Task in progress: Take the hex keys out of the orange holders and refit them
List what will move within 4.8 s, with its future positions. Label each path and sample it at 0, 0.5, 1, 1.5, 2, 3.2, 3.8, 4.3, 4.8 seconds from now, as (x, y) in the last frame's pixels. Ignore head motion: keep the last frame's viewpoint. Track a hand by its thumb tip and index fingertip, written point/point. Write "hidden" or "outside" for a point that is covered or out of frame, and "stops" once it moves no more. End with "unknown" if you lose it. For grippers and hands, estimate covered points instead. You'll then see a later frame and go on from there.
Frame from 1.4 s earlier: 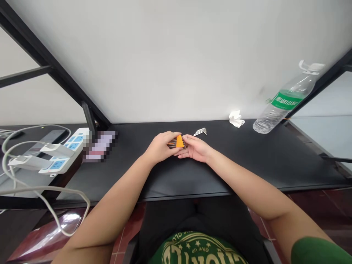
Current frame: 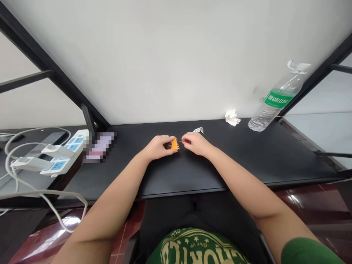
orange hex key holder: (175, 144) (178, 147) (167, 136) (163, 134) (159, 132) stops
orange hex key holder: hidden hidden hidden (169, 141) (172, 143) (177, 142) stops
large silver hex key: hidden hidden hidden (193, 134) (183, 146) hidden (180, 147) stops
silver hex key: hidden hidden hidden hidden hidden hidden (193, 132) (184, 144) (183, 143)
left hand: (177, 151)/(178, 143) (179, 153)/(181, 143) (171, 137)/(169, 133) (166, 139)/(164, 135) (173, 148)/(170, 140) (178, 147)/(175, 139) (178, 147)/(175, 143) stops
right hand: (185, 143)/(185, 145) (181, 141)/(180, 145) (194, 132)/(194, 132) (201, 132)/(197, 132) (192, 146)/(191, 146) (178, 145)/(180, 142) (198, 131)/(196, 132) (190, 144)/(189, 145) (188, 142)/(188, 144)

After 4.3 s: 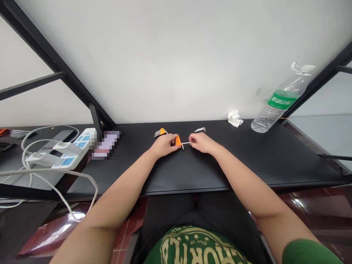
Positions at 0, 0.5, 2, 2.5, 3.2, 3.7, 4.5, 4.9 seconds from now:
silver hex key: hidden hidden (198, 132) (184, 143) (183, 143) hidden hidden hidden
silver hex key: hidden hidden hidden hidden hidden (199, 131) (184, 141) (184, 141)
right hand: (192, 144)/(191, 144) (191, 141)/(190, 144) (204, 134)/(201, 134) (191, 145)/(190, 146) (184, 143)/(184, 144) (202, 134)/(199, 133) (190, 144)/(188, 145) (188, 140)/(185, 144)

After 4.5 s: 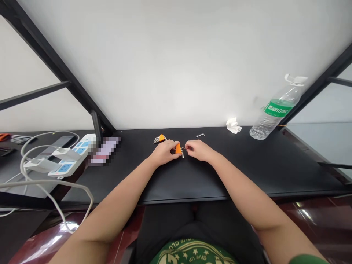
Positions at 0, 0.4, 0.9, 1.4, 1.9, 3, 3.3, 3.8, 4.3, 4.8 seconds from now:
small silver hex key: hidden hidden hidden hidden (200, 136) (184, 148) (184, 149) hidden hidden hidden
right hand: (189, 151)/(187, 152) (188, 147)/(185, 151) (185, 149)/(182, 154) (181, 149)/(184, 151) (201, 142)/(199, 137) (188, 150)/(187, 152) (187, 149)/(187, 153) (188, 150)/(187, 154) (184, 142)/(186, 147) (202, 139)/(199, 135)

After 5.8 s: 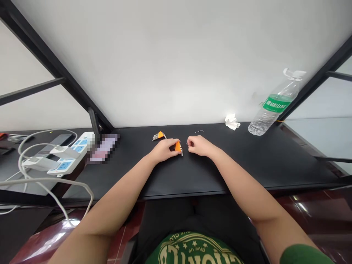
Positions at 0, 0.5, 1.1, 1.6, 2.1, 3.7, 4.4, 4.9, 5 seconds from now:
orange hex key holder: (178, 147) (180, 147) (181, 146) (182, 149) (185, 151) (181, 149) (182, 147) (189, 141) (189, 140)
large silver hex key: (181, 153) (183, 154) (184, 153) (186, 155) (189, 157) (185, 155) (186, 153) hidden hidden
left hand: (180, 152)/(180, 144) (181, 153)/(180, 150) (184, 152)/(183, 148) (186, 155)/(187, 146) (188, 156)/(190, 149) (182, 154)/(183, 145) (184, 152)/(185, 142) (167, 138)/(167, 129) (162, 137)/(159, 127)
right hand: (191, 148)/(190, 148) (187, 145)/(185, 149) (184, 136)/(188, 141) (187, 138)/(186, 146) (182, 141)/(183, 149) (185, 145)/(183, 150) (180, 139)/(185, 147) (188, 142)/(190, 142) (190, 140)/(193, 139)

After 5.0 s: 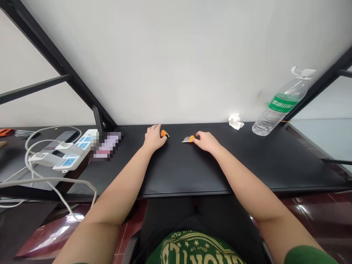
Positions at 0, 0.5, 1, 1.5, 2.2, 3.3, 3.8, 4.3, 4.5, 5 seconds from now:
orange hex key holder: (164, 133) (167, 136) (178, 142) (180, 144) (174, 141) (174, 141) (175, 141) (174, 141) (175, 141) (184, 146)
orange hex key holder: (192, 139) (193, 135) (197, 133) stops
bunch of silver hex keys: hidden (171, 139) (181, 144) (183, 145) (187, 146) (190, 147) (187, 152) stops
left hand: (165, 136)/(162, 125) (170, 141)/(167, 133) (182, 147)/(180, 138) (183, 149)/(183, 142) (177, 146)/(175, 142) (177, 146)/(175, 142) (177, 146)/(175, 141) (177, 146)/(175, 141) (177, 146)/(176, 139) (187, 152)/(188, 141)
right hand: (193, 139)/(196, 138) (197, 137)/(196, 136) (180, 145)/(180, 144) (182, 145)/(188, 148) (192, 138)/(196, 145) (199, 144)/(198, 146) (194, 143)/(194, 145) (192, 146)/(191, 149) (191, 151)/(191, 151) (183, 143)/(186, 147)

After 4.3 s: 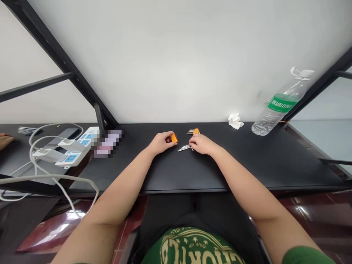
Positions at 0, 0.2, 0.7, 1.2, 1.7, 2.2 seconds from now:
orange hex key holder: (174, 138) (174, 138) (183, 143) (183, 142) (174, 138) (174, 139)
thin silver hex key: hidden hidden hidden (186, 137) (192, 143) (191, 144)
left hand: (177, 144)/(175, 138) (177, 144)/(176, 137) (186, 149)/(188, 139) (186, 148)/(186, 139) (176, 144)/(175, 136) (176, 144)/(175, 136)
right hand: (191, 144)/(190, 147) (191, 149)/(191, 149) (183, 140)/(185, 145) (186, 137)/(189, 140) (195, 142)/(199, 146) (198, 141)/(197, 142)

